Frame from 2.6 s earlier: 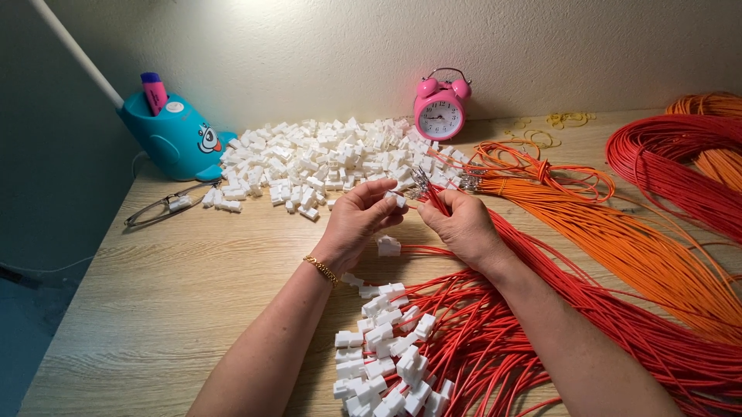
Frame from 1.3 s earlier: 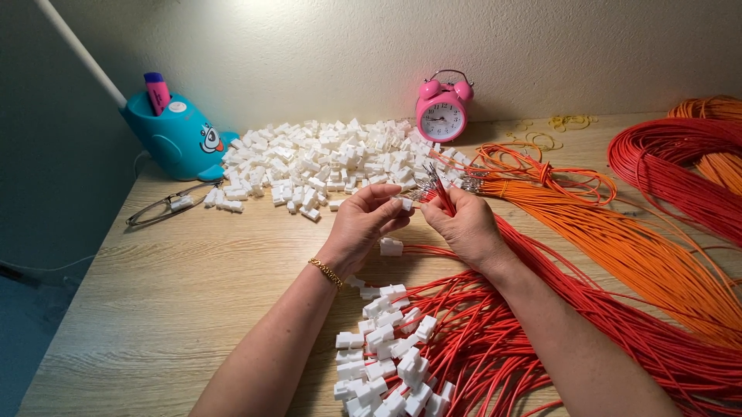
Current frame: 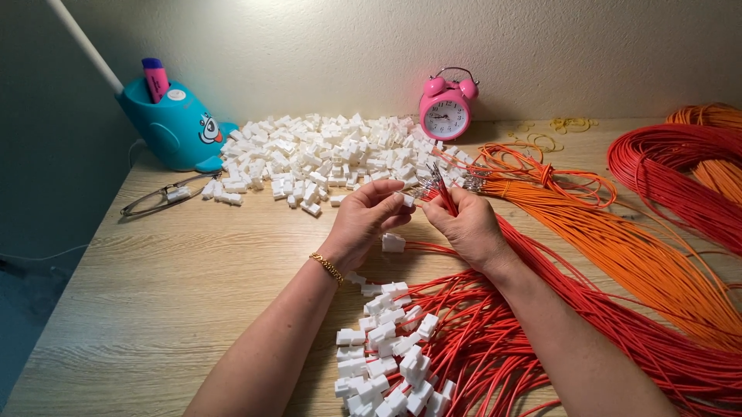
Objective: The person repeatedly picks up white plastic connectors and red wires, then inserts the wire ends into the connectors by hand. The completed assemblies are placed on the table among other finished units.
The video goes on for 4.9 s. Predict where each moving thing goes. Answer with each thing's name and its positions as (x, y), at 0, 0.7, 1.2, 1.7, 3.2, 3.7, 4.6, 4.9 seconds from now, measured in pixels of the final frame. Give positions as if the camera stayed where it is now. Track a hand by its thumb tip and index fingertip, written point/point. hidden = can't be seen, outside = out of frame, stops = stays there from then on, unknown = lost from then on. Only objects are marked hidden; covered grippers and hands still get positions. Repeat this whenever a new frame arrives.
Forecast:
white plastic connector: (407, 200) (408, 202) (409, 200) (409, 201) (387, 245) stops
left hand: (402, 196)/(403, 185) (401, 196)/(402, 185) (402, 195)/(401, 186) (403, 196)/(401, 186) (412, 209)/(408, 196) (408, 201)/(405, 205) (398, 193)/(394, 179) (394, 190)/(394, 185)

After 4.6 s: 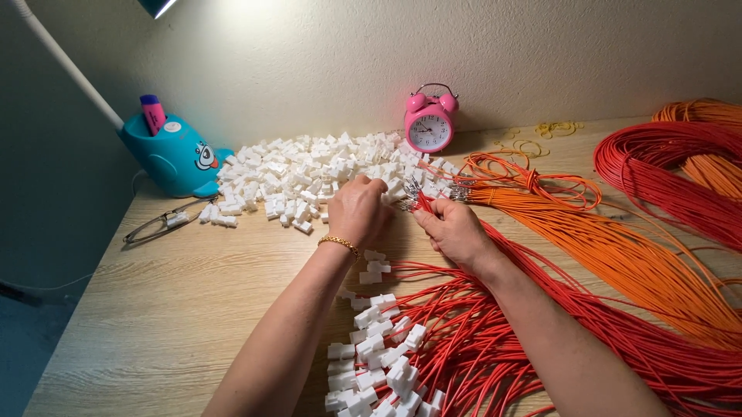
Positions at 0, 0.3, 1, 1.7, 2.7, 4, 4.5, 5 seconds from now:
left hand: (388, 206)/(383, 193) (385, 203)/(384, 198) (378, 207)/(383, 207) (374, 212)/(381, 196) (363, 202)/(365, 195) (373, 213)/(378, 195) (380, 217)/(386, 199) (387, 217)/(394, 201)
right hand: (417, 213)/(422, 225) (417, 213)/(420, 224) (408, 224)/(412, 231) (411, 217)/(415, 230) (403, 224)/(411, 237) stops

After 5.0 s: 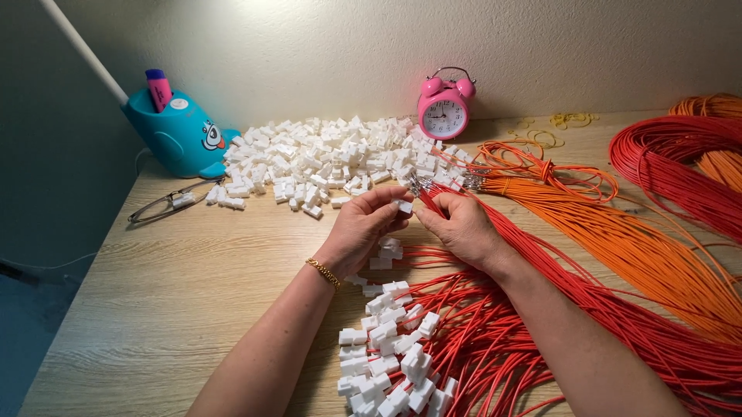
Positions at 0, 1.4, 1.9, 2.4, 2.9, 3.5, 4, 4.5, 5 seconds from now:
white plastic connector: (405, 206) (402, 246) (393, 228) stops
left hand: (400, 204)/(407, 188) (407, 238)/(410, 246) (355, 207)/(359, 193) (365, 206)/(364, 206) (398, 198)/(406, 195) (402, 200)/(402, 200) (403, 201)/(402, 202) (403, 200)/(402, 202) (396, 199)/(395, 198)
right hand: (420, 215)/(424, 221) (430, 188)/(432, 196) (423, 195)/(424, 209) (419, 207)/(423, 214) (413, 214)/(416, 217) (411, 217)/(414, 215) (411, 218)/(414, 216) (414, 208)/(417, 214) (422, 206)/(431, 216)

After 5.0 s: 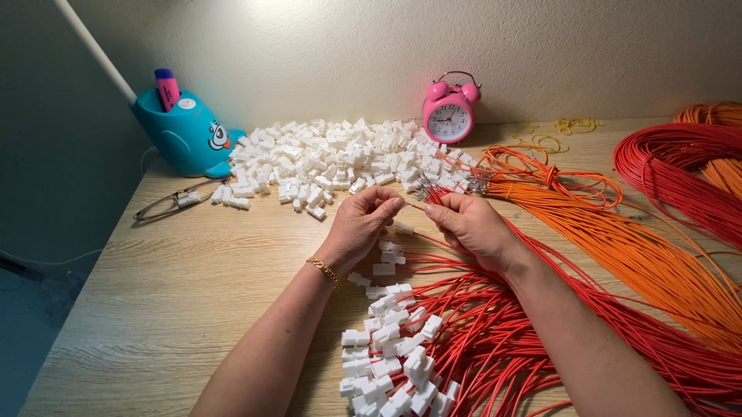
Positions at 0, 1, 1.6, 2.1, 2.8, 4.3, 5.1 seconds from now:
white plastic connector: hidden (395, 200) (405, 206) (403, 204) (406, 205) stops

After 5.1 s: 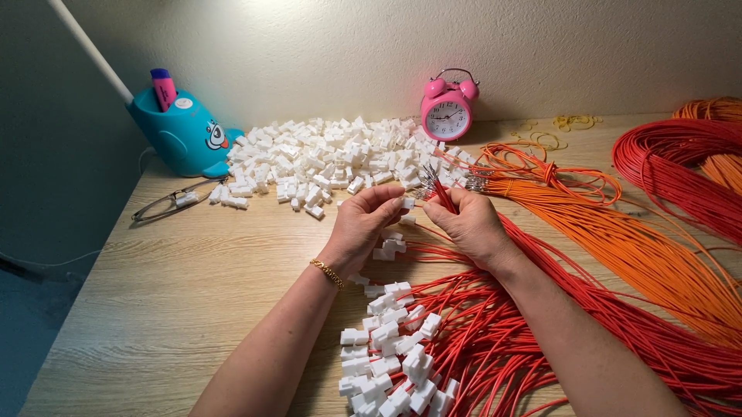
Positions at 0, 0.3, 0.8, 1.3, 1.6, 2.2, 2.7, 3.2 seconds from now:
left hand: (403, 201)/(403, 189) (393, 197)/(394, 185) (392, 196)/(392, 184) (402, 201)/(401, 189) (402, 201)/(402, 191) (402, 201)/(402, 190) (408, 204)/(408, 193) (408, 210)/(417, 204)
right hand: (423, 206)/(427, 206) (427, 206)/(431, 205) (428, 205)/(431, 207) (426, 208)/(430, 207) (425, 209)/(428, 207) (424, 209)/(429, 207) (425, 210)/(427, 208) (448, 178)/(444, 193)

